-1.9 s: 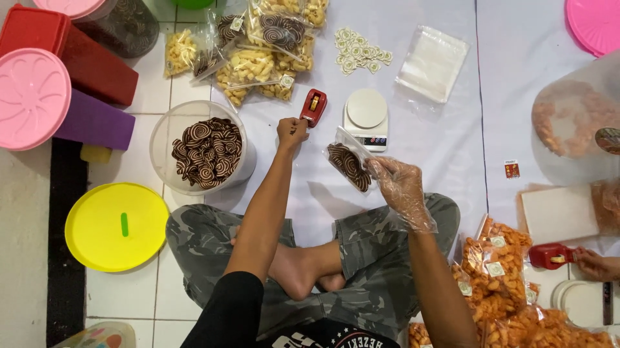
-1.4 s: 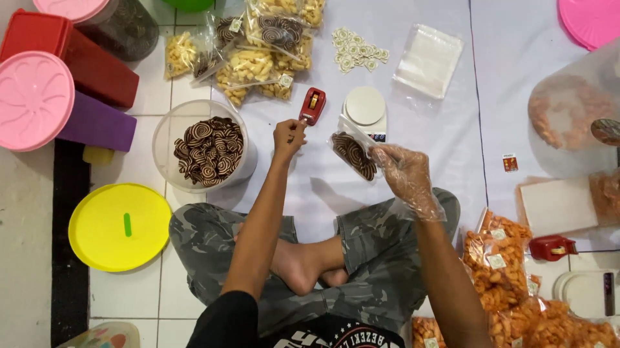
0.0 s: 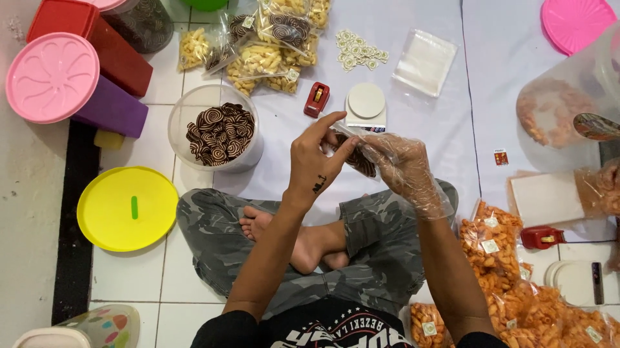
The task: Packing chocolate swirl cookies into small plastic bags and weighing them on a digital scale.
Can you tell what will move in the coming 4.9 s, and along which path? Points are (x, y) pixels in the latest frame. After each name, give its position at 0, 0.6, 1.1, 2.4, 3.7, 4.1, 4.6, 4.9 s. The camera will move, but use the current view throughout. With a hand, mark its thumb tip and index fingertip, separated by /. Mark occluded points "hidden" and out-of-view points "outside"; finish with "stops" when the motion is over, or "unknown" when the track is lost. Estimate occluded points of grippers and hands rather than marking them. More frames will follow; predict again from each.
bag of chocolate swirl cookies: (356, 155) (359, 164) (356, 163) (319, 100) (253, 18) stops
left hand: (357, 139)/(344, 115) (356, 139)/(350, 146) (354, 142)/(353, 138) (306, 88)/(305, 83) (344, 157)/(343, 142) (348, 163)/(347, 150) (348, 166)/(348, 155) (346, 166)/(346, 156)
right hand: (362, 146)/(355, 139) (362, 152)/(362, 147) (362, 150)/(363, 148) (381, 137)/(397, 112) (406, 98)/(408, 100) (404, 96)/(408, 94) (400, 90)/(408, 82) (404, 96)/(405, 92)

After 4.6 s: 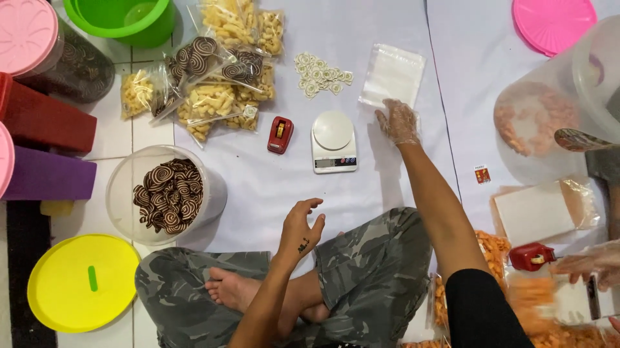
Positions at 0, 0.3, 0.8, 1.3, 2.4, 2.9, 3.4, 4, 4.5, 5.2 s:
clear plastic bag: hidden hidden (392, 97) (388, 94) (332, 214) (312, 216) (308, 210) (301, 216) (303, 215) (307, 207)
left hand: (321, 215)/(321, 200) (320, 214)/(319, 200) (320, 217)/(320, 202) (321, 215)/(321, 201) (292, 194)/(265, 177) (318, 214)/(300, 191) (302, 228)/(289, 198) (279, 214)/(279, 212) (309, 229)/(303, 222) (304, 222)/(299, 218)
right hand: (376, 112)/(384, 101) (382, 113)/(383, 107) (386, 109)/(388, 112) (396, 90)/(407, 90) (331, 205)/(338, 208) (307, 220)/(303, 212) (316, 205)/(317, 203) (320, 225)/(313, 197) (317, 205)/(302, 196) (322, 214)/(311, 199)

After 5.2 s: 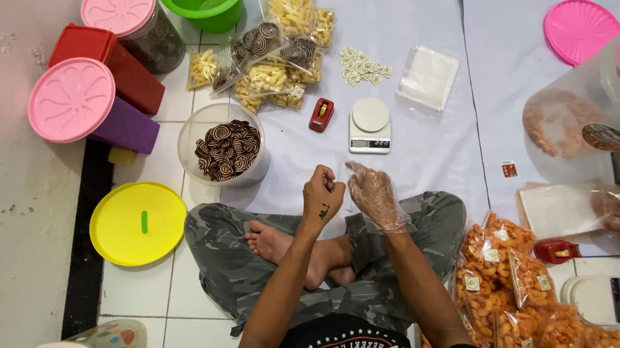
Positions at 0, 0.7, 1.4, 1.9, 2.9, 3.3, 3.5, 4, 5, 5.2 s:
bag of chocolate swirl cookies: (259, 41) (259, 41) (240, 51) (197, 49) stops
clear plastic bag: (341, 172) (351, 171) (344, 157) (338, 158) (335, 162) (343, 154) (345, 145) (354, 172) (342, 185) (342, 182)
bag of chocolate swirl cookies: (298, 51) (298, 51) (269, 68) (248, 73) (248, 73) (253, 61) stops
bag of yellow stick snacks: (265, 79) (265, 79) (265, 79) (231, 84) (220, 90) (223, 83) stops
labeled bag of yellow snacks: (290, 97) (290, 97) (290, 97) (265, 106) (243, 112) (252, 101) stops
bag of yellow snacks: (249, 100) (249, 100) (249, 100) (227, 108) (211, 112) (213, 106) stops
small bag of yellow snacks: (202, 68) (202, 68) (202, 68) (180, 73) stops
bag of chocolate swirl cookies: (224, 77) (224, 77) (224, 77) (195, 87) (190, 92) stops
large bag of yellow stick snacks: (292, 17) (292, 17) (292, 17) (280, 33) (277, 48) (282, 39) stops
left hand: (337, 186)/(333, 181) (351, 150)/(338, 139) (304, 86)/(306, 70) (298, 101)/(287, 87) (264, 115)/(259, 108) (305, 96)/(298, 93) (306, 115)/(312, 121) (322, 175)/(328, 174) (332, 185)/(328, 173) (332, 182)/(326, 171)
right hand: (354, 179)/(345, 166) (363, 165)/(358, 163) (359, 169)/(356, 160) (355, 168)/(351, 160) (351, 171)/(347, 164) (358, 155)/(354, 153) (367, 151)/(358, 147) (378, 164)/(372, 159) (355, 175)/(350, 174) (357, 171)/(355, 166)

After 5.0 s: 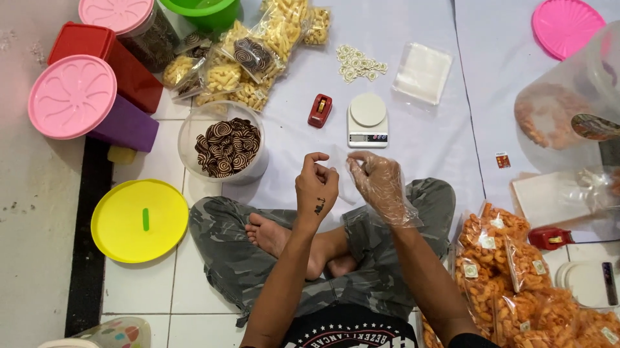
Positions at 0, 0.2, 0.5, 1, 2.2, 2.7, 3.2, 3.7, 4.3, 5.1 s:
clear plastic bag: (341, 172) (341, 169) (342, 163) (362, 156) (365, 155) (364, 149) (375, 148) (382, 145) (391, 168) (378, 168)
small paper label: hidden hidden hidden hidden hidden (345, 77) (348, 63) (356, 70) (398, 158) (379, 172)
left hand: (331, 173)/(327, 161) (330, 169)/(325, 159) (328, 161)/(324, 151) (357, 144)/(342, 128) (343, 91)/(345, 88) (346, 88)/(346, 86) (347, 67)/(346, 65) (358, 79)/(360, 79) (385, 147)/(390, 151) (351, 142)/(359, 145)
right hand: (353, 162)/(348, 161) (355, 158)/(353, 153) (355, 155)/(352, 155) (374, 147)/(369, 144) (386, 155)/(384, 152) (385, 153)/(383, 149) (387, 149)/(385, 143) (398, 140)/(386, 135) (391, 155)/(378, 146) (387, 143)/(379, 137)

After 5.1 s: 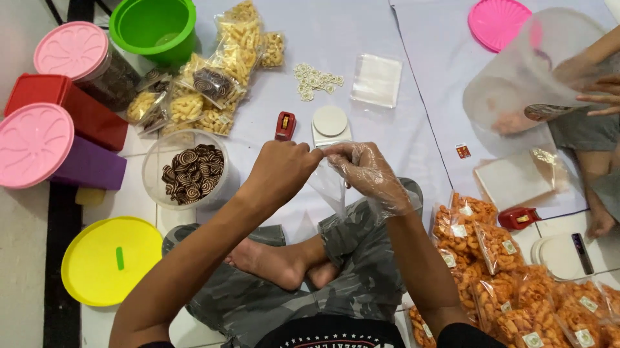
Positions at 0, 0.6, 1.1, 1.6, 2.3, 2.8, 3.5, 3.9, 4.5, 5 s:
clear plastic bag: (327, 182) (319, 186) (294, 175) (303, 154) (269, 156) (110, 153) (128, 171) (126, 176) (156, 170) (182, 163)
small paper label: (327, 186) (317, 197) (280, 196) (269, 185) (257, 172) hidden hidden hidden hidden hidden
handful of chocolate swirl cookies: hidden hidden hidden hidden hidden hidden hidden hidden (200, 168) (176, 132)
left hand: (298, 160)/(306, 162) (299, 152)/(307, 140) (293, 125)/(289, 110) (307, 145)/(279, 128) (245, 160)/(242, 156) (99, 164)/(87, 155) (110, 180)/(105, 157) (109, 183)/(99, 158) (139, 178)/(136, 157) (164, 165)/(156, 151)
right hand: (331, 157)/(324, 152) (322, 155)/(316, 154) (318, 148)/(312, 143) (309, 145)/(308, 145) (295, 157)/(304, 164) (191, 172)/(193, 169) (190, 185)/(184, 167) (180, 196)/(178, 177) (193, 175)/(196, 162) (163, 142)/(176, 134)

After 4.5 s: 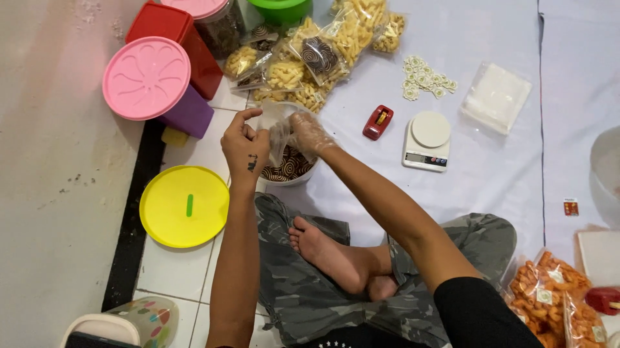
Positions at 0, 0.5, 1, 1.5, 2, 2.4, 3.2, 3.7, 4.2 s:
clear plastic bag: (275, 133) (290, 129) (284, 132) (282, 131) (271, 141) (267, 146) (266, 138) (270, 141) (257, 140)
handful of chocolate swirl cookies: (294, 135) (305, 100) (286, 115) (284, 129) (272, 139) (269, 148) (269, 138) (272, 139) (257, 143)
left hand: (258, 137)/(261, 115) (275, 127)/(270, 111) (265, 124)/(268, 112) (263, 127)/(264, 113) (246, 130)/(236, 109) (248, 141)/(237, 118) (248, 143)/(231, 117) (249, 144)/(229, 118) (225, 142)/(209, 117)
right hand: (286, 141)/(291, 128) (293, 108)/(301, 101) (290, 129)/(287, 117) (282, 139)/(281, 130) (291, 127)/(282, 125) (288, 171)/(287, 141) (287, 142)/(284, 132) (283, 100)/(281, 94) (294, 131)/(290, 129)

